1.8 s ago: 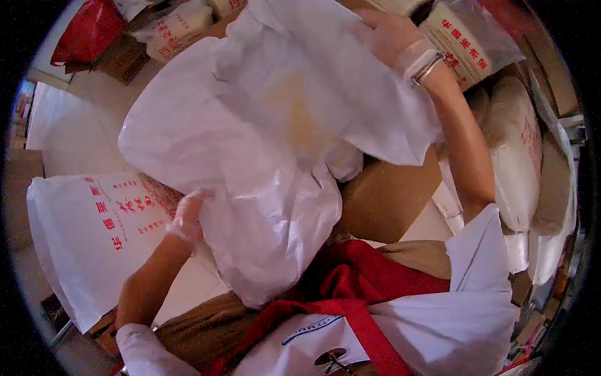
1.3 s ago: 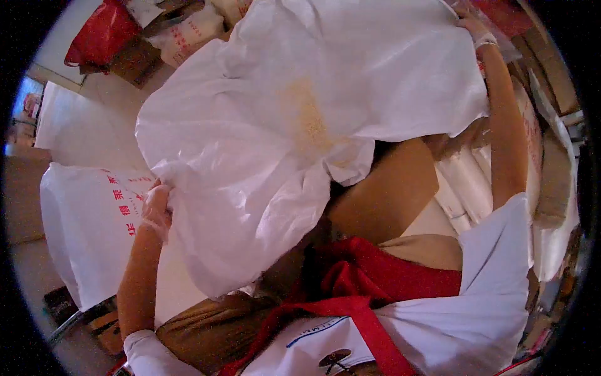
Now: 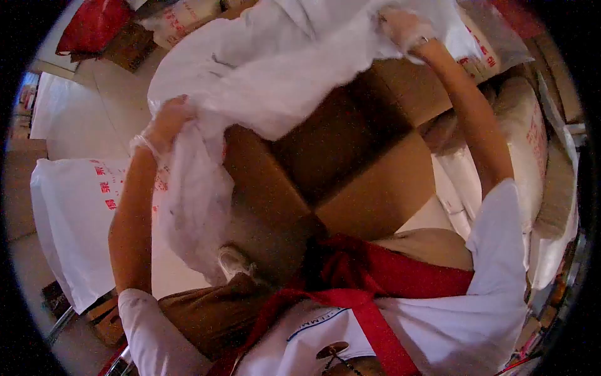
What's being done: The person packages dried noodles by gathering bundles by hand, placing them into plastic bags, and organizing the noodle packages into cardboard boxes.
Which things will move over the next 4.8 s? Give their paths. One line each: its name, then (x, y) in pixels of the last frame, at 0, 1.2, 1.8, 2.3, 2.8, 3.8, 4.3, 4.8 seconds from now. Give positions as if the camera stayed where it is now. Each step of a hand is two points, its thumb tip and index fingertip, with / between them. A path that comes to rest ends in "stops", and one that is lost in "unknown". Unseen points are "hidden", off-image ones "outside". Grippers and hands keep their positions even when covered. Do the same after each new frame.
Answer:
large white woven sack: (258, 85) (281, 113) (292, 105) (294, 101) (255, 111) (264, 120) (204, 48) outside
open brown cardboard box: (333, 146) (333, 146) (333, 146) (333, 146) (333, 146) (352, 69) (363, 45) hidden
left hand: (201, 121)/(202, 118) (214, 49)/(206, 31) (330, 179)/(300, 138) (293, 160)/(294, 154) (253, 89)/(235, 44) (303, 101)/(303, 98) (221, 179)/(242, 142) unknown
right hand: (384, 31)/(383, 27) (378, 100)/(378, 86) (325, 64)/(326, 58) (406, 18)/(429, 5) (294, 88)/(291, 82) (372, 129)/(364, 146) (416, 146)/(401, 150) unknown

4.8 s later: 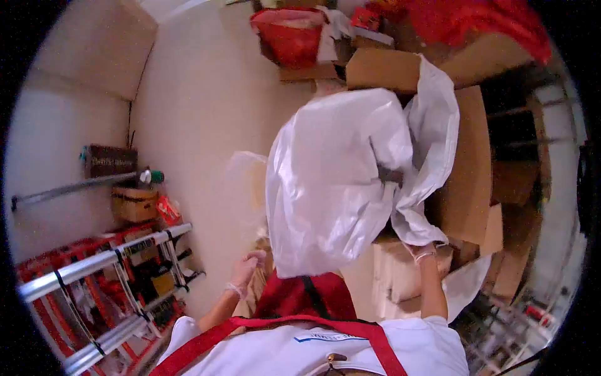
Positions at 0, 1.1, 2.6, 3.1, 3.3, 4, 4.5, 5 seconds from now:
large white woven sack: (362, 169) (187, 89) stops
open brown cardboard box: (451, 169) (218, 106) stops
translucent plastic bag with red print: (246, 188) (246, 188) (267, 189) (266, 208) stops
left hand: (259, 260)/(265, 256) (183, 181)/(189, 182) (262, 169)/(263, 167) (250, 191)/(244, 176) (247, 202)/(243, 195) (240, 198)/(240, 192) (240, 196)/(242, 199) (245, 197)/(248, 198)
right hand: (424, 223)/(417, 219) (303, 191)/(301, 195) (265, 195)/(270, 195) (258, 212)/(263, 214) (271, 217)/(276, 220) (267, 212)/(272, 215) (254, 215)/(259, 216) (270, 210)/(273, 212)

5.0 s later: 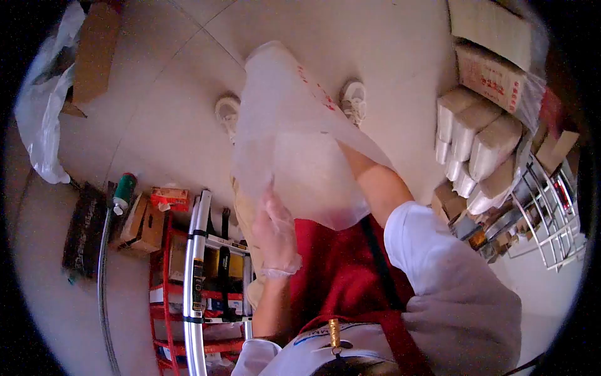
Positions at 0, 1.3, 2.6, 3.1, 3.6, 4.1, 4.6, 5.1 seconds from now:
translucent plastic bag with red print: (296, 132) (291, 117) (335, 132) (295, 126) (280, 121) (345, 126) (453, 100) (506, 51)
left hand: (273, 195)/(273, 179) (257, 190)/(259, 191) (326, 143)/(339, 74) (289, 102)/(281, 85) (232, 112)/(223, 111) (392, 162)/(375, 149) (494, 65)/(485, 53) unknown
right hand: (304, 125)/(307, 120) (264, 103)/(270, 102) (380, 212)/(409, 191) (334, 201)/(340, 195) (345, 217)/(337, 209) (404, 197)/(399, 193) (502, 198)/(506, 184) (543, 129)/(544, 123)

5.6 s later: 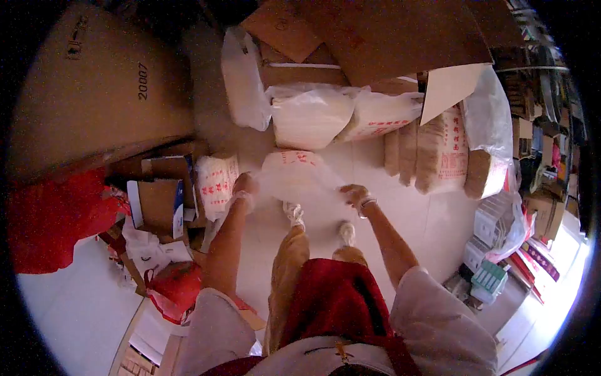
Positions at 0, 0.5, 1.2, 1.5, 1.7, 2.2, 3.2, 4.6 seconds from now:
translucent plastic bag with red print: (296, 176) (295, 169) (282, 170) stops
clear bag of dried noodles: (244, 80) (244, 80) (246, 96) (250, 102) (257, 96) (262, 97) (255, 91) (242, 80)
left hand: (255, 183)/(253, 181) (253, 183)/(248, 177) (251, 118)/(236, 114) (226, 126)/(222, 127) (224, 112)/(222, 115) (204, 81)/(201, 87) (202, 75)/(203, 93) (205, 74)/(205, 92)
right hand: (348, 190)/(344, 185) (295, 132)/(289, 130) (326, 97)/(320, 86) (299, 112)/(293, 100) (301, 130)/(302, 125) (244, 91)/(244, 79) (237, 93)/(261, 86) (244, 88)/(254, 85)

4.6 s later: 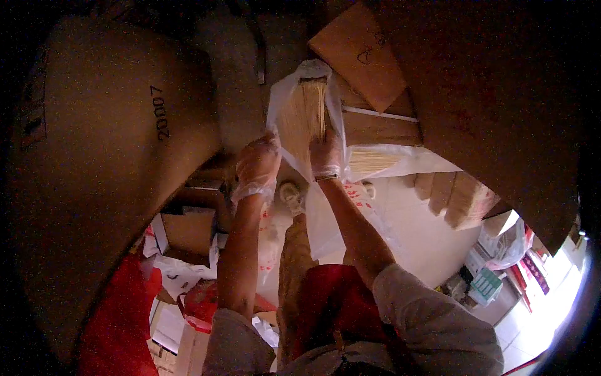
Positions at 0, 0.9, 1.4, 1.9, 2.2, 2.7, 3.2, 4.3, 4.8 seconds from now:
bundle of dried noodles: (317, 118) (314, 120) (283, 123) (271, 134) (258, 124) (255, 137) (269, 160) (264, 174) (264, 177)
left hand: (273, 131)/(268, 149) (342, 130)/(299, 113) (300, 121)/(297, 119) (290, 124)/(284, 123) (272, 110)/(274, 112) (255, 112)/(268, 109) (273, 143)/(286, 139) (268, 158)/(283, 153) (265, 161)/(281, 152)
right hand: (314, 140)/(324, 132) (338, 135)/(326, 122) (324, 144)/(327, 130) (310, 140)/(315, 121) (309, 145)/(318, 126) (308, 124)/(317, 122) (308, 129)/(312, 116) (317, 103)/(315, 105) (300, 108)/(310, 103)

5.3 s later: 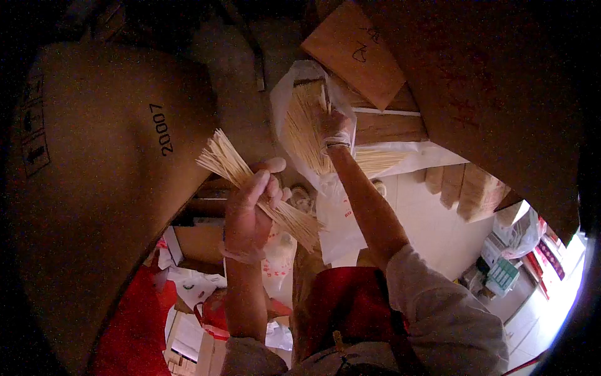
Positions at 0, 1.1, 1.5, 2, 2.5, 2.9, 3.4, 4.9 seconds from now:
bundle of dried noodles: (263, 191) (256, 209) (257, 220) (288, 309) outside (297, 368) (286, 372) (276, 353)
left hand: (262, 175)/(278, 165) (262, 196)/(275, 189) (259, 210)/(275, 200) (279, 301)/(290, 290) outside/(320, 374) (293, 375)/(290, 369) outside/(277, 373) (272, 353)/(270, 350)
right hand: (315, 108)/(324, 99) (285, 148)/(296, 125) (309, 151)/(307, 131) (338, 252)/(324, 240) outside/(350, 368) (313, 367)/(313, 362) (293, 370)/(294, 366) (280, 350)/(285, 347)

